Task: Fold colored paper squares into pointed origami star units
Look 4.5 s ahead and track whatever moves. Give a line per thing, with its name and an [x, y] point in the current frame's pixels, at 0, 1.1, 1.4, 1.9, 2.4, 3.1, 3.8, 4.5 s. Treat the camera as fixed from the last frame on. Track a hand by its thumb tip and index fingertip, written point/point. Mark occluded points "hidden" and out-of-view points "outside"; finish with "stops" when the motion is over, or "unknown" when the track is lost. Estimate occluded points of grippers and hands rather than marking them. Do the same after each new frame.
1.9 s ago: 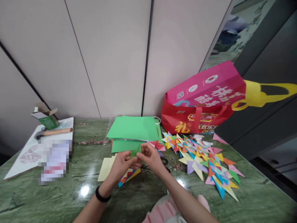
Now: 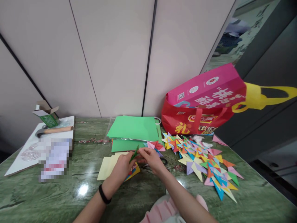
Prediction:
green origami star unit: [134, 154] [130, 157] [131, 157] [130, 159] [131, 161] [130, 156] [131, 156] [135, 161]
left hand: [136, 161]/[139, 158] [134, 153]/[131, 141] [133, 153]/[131, 143] [132, 150]/[127, 146] [136, 150]/[133, 151] [136, 153]/[133, 145] [136, 152]/[135, 155] [136, 152]/[136, 154]
right hand: [138, 150]/[137, 153] [137, 156]/[135, 153] [139, 153]/[139, 152] [137, 157]/[132, 152] [136, 158]/[135, 153] [139, 152]/[134, 151] [137, 156]/[134, 147] [137, 154]/[136, 150]

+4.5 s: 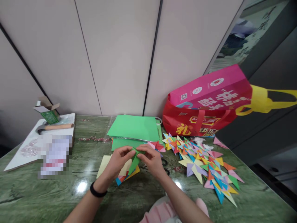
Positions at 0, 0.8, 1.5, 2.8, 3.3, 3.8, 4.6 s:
green origami star unit: [135, 161] [135, 163] [138, 155] [139, 149] [135, 152] [135, 151] [143, 160]
left hand: [137, 152]/[136, 154] [138, 154]/[134, 152] [138, 155]/[138, 154] [135, 156]/[137, 151] [139, 158]/[133, 157] [139, 157]/[132, 157] [148, 165]/[145, 171]
right hand: [138, 154]/[136, 150] [138, 154]/[136, 152] [141, 150]/[140, 153] [139, 152]/[140, 146] [136, 157]/[137, 149] [137, 153]/[139, 154] [146, 148]/[145, 157]

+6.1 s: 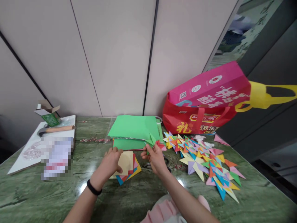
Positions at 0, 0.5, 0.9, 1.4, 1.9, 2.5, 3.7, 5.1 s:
left hand: [118, 170]/[122, 154] [114, 175]/[121, 154] [113, 174]/[119, 155] [123, 174]/[126, 157] [126, 167]/[128, 157] [129, 166]/[131, 157] [126, 172]/[130, 156] [123, 157]/[128, 152]
right hand: [147, 143]/[149, 146] [134, 160]/[132, 160] [132, 186]/[130, 183] [141, 164]/[137, 163] [138, 170]/[132, 166] [140, 161]/[136, 155] [136, 163]/[135, 158] [137, 161]/[138, 168]

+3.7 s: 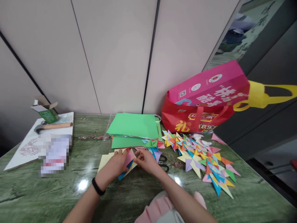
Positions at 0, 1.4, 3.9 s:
stack of small colored paper squares: [128, 163] [126, 165] [122, 167]
left hand: [124, 169]/[128, 154] [122, 155]/[127, 150] [125, 156]/[125, 155]
right hand: [134, 160]/[134, 156] [135, 159]/[136, 165] [123, 176]/[118, 157]

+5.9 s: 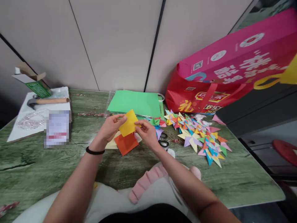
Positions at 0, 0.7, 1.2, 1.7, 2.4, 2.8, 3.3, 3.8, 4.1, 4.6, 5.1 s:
yellow paper square: [129, 123] [129, 121] [129, 119] [130, 122] [129, 116] [130, 119] stops
left hand: [128, 116]/[130, 118] [127, 120]/[126, 116] [130, 121]/[128, 115] [132, 123]/[129, 119] [128, 120]/[126, 118] [131, 119]/[123, 108] [129, 119]/[125, 114] stops
right hand: [136, 127]/[135, 124] [134, 127]/[133, 123] [135, 122]/[136, 123] [135, 121]/[138, 120] [135, 121]/[139, 124] [135, 121]/[140, 118] [135, 121]/[138, 117] stops

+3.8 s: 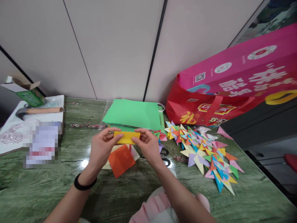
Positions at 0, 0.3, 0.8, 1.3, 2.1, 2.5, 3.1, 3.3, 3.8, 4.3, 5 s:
yellow paper square: [127, 138] [127, 137] [127, 137] [127, 137] [128, 140] [129, 140] [130, 140] [131, 141] [130, 142] [132, 140] [129, 138]
left hand: [123, 135]/[120, 131] [123, 135]/[120, 131] [123, 135]/[120, 130] [123, 135]/[120, 131] [126, 137]/[123, 133] [130, 140]/[126, 133] [132, 142]/[130, 141] [132, 142]/[130, 143] [129, 140]/[130, 130] [127, 139]/[129, 137] [121, 137]/[126, 136]
right hand: [132, 138]/[135, 131] [132, 138]/[135, 132] [132, 138]/[134, 132] [132, 138]/[134, 132] [132, 138]/[132, 135] [134, 137]/[133, 138] [135, 136]/[134, 138] [135, 136]/[135, 138] [134, 138]/[133, 140] [127, 148]/[133, 133] [130, 143]/[133, 137]

